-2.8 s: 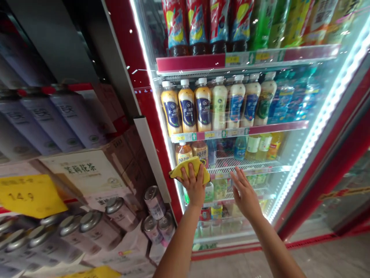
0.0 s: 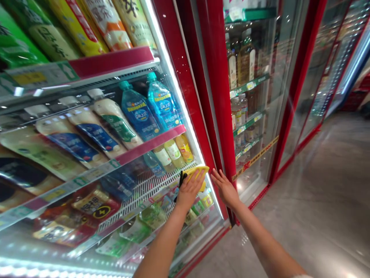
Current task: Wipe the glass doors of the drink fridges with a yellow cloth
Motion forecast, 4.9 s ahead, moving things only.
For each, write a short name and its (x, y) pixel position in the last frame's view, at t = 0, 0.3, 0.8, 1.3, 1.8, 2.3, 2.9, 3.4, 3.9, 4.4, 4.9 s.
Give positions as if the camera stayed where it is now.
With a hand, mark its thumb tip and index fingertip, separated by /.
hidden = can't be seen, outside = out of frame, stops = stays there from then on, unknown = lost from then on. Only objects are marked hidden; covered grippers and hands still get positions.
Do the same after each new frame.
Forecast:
yellow cloth: (194, 177) (201, 162) (204, 168) (175, 195) (163, 214) (143, 234) (112, 250) (85, 268) outside outside (107, 277)
left hand: (196, 183)/(206, 174) (204, 173)/(213, 163) (206, 178)/(214, 168) (178, 203)/(187, 191) (163, 219)/(175, 208) (140, 243)/(153, 231) (114, 261)/(123, 249) (95, 277)/(101, 260) outside outside (122, 276)/(114, 265)
right hand: (222, 185)/(209, 174) (226, 190)/(214, 179) (231, 190)/(218, 178) (216, 188)/(203, 175) (198, 197)/(182, 187) (176, 223)/(159, 213) (155, 255)/(135, 247) (145, 265)/(127, 255) (141, 272)/(119, 263) (155, 270)/(128, 269) (173, 256)/(152, 256)

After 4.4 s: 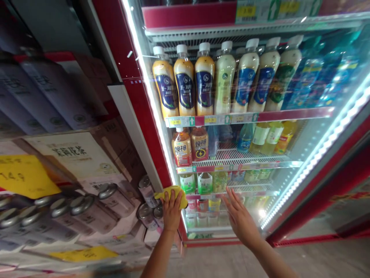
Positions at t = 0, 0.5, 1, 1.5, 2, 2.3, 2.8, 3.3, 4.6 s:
yellow cloth: (172, 197) (190, 192) (204, 188) (217, 190) (222, 187) (237, 184) (252, 182) (267, 178) (305, 174)
left hand: (176, 203)/(180, 192) (195, 199)/(199, 187) (204, 195)/(216, 191) (213, 195)/(226, 192) (219, 193)/(233, 190) (234, 190)/(248, 186) (249, 190)/(265, 186) (264, 186)/(281, 182) (302, 183)/(320, 177)
right hand: (234, 211)/(223, 195) (248, 212)/(238, 200) (251, 199)/(240, 189) (257, 204)/(244, 192) (268, 204)/(254, 191) (273, 200)/(259, 190) (286, 198)/(272, 189) (299, 197)/(286, 186) (302, 203)/(292, 194)

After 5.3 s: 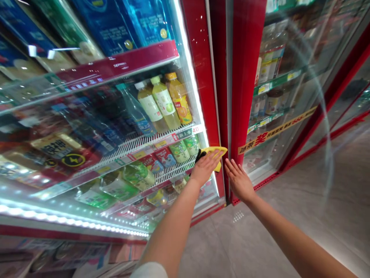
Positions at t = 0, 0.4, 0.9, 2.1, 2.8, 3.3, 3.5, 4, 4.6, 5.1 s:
yellow cloth: (212, 158) (190, 164) (183, 182) (166, 181) (147, 188) (124, 200) (96, 211) (87, 214) (54, 234) (30, 242)
left hand: (210, 166)/(222, 158) (190, 174)/(201, 164) (185, 187)/(190, 180) (175, 185)/(178, 177) (155, 194)/(158, 187) (136, 203)/(134, 196) (120, 207)/(105, 207) (110, 211)/(95, 206) (88, 224)/(56, 229) (70, 227)/(29, 236)
right hand: (233, 177)/(223, 164) (230, 179)/(221, 165) (213, 180)/(202, 170) (210, 171)/(194, 164) (189, 185)/(174, 178) (161, 194)/(140, 190) (162, 195)/(143, 189) (149, 200)/(134, 190) (154, 195)/(133, 191) (155, 193)/(127, 207)

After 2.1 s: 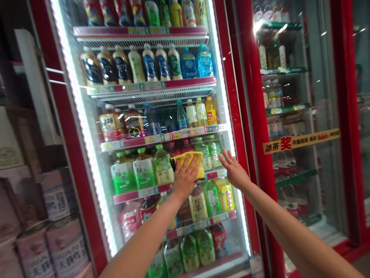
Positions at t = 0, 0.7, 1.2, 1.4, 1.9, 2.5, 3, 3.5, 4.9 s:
yellow cloth: (188, 164) (171, 164) (150, 168) (128, 165) (122, 166) (91, 175) (79, 170) (87, 174) (136, 206)
left hand: (195, 176)/(200, 161) (174, 179)/(182, 163) (154, 181)/(159, 165) (142, 177)/(139, 159) (134, 176)/(133, 157) (111, 184)/(99, 166) (101, 178)/(85, 161) (107, 181)/(97, 163) (142, 219)/(148, 202)
right hand: (233, 169)/(217, 154) (210, 173)/(197, 158) (180, 176)/(166, 162) (181, 177)/(168, 164) (170, 174)/(161, 161) (174, 175)/(160, 161) (175, 176)/(154, 164) (176, 176)/(159, 160) (175, 177)/(159, 162)

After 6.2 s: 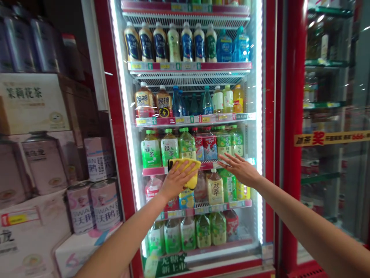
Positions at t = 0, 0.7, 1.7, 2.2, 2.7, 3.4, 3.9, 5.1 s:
yellow cloth: (185, 171) (199, 150) (231, 175) (248, 174) (253, 158) (255, 165) (270, 175) (255, 176)
left hand: (187, 181)/(197, 169) (207, 164)/(211, 146) (234, 189)/(246, 175) (252, 182)/(261, 173) (253, 172)/(264, 153) (242, 187)/(245, 168) (243, 190)/(249, 172) (230, 200)/(231, 180)
right hand: (236, 169)/(216, 163) (258, 170)/(236, 162) (260, 175)/(253, 160) (272, 178)/(265, 162) (271, 172)/(268, 157) (248, 170)/(247, 159) (265, 177)/(259, 166) (248, 182)/(246, 171)

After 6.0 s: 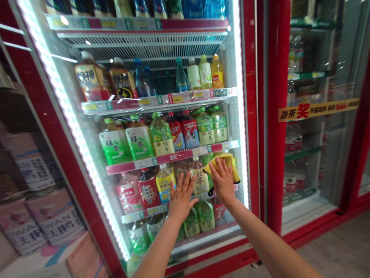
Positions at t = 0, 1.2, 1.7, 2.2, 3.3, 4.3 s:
yellow cloth: (222, 168) (199, 181) (189, 177) (178, 183) (151, 194) (127, 210)
left hand: (197, 199)/(194, 177) (167, 214)/(166, 190) (158, 218)/(150, 196) (150, 220)/(139, 198) (137, 233)/(118, 215) (129, 244)/(104, 231)
right hand: (215, 175)/(210, 163) (196, 190)/(183, 183) (185, 185)/(176, 175) (174, 193)/(162, 184) (146, 209)/(132, 205) (123, 224)/(103, 223)

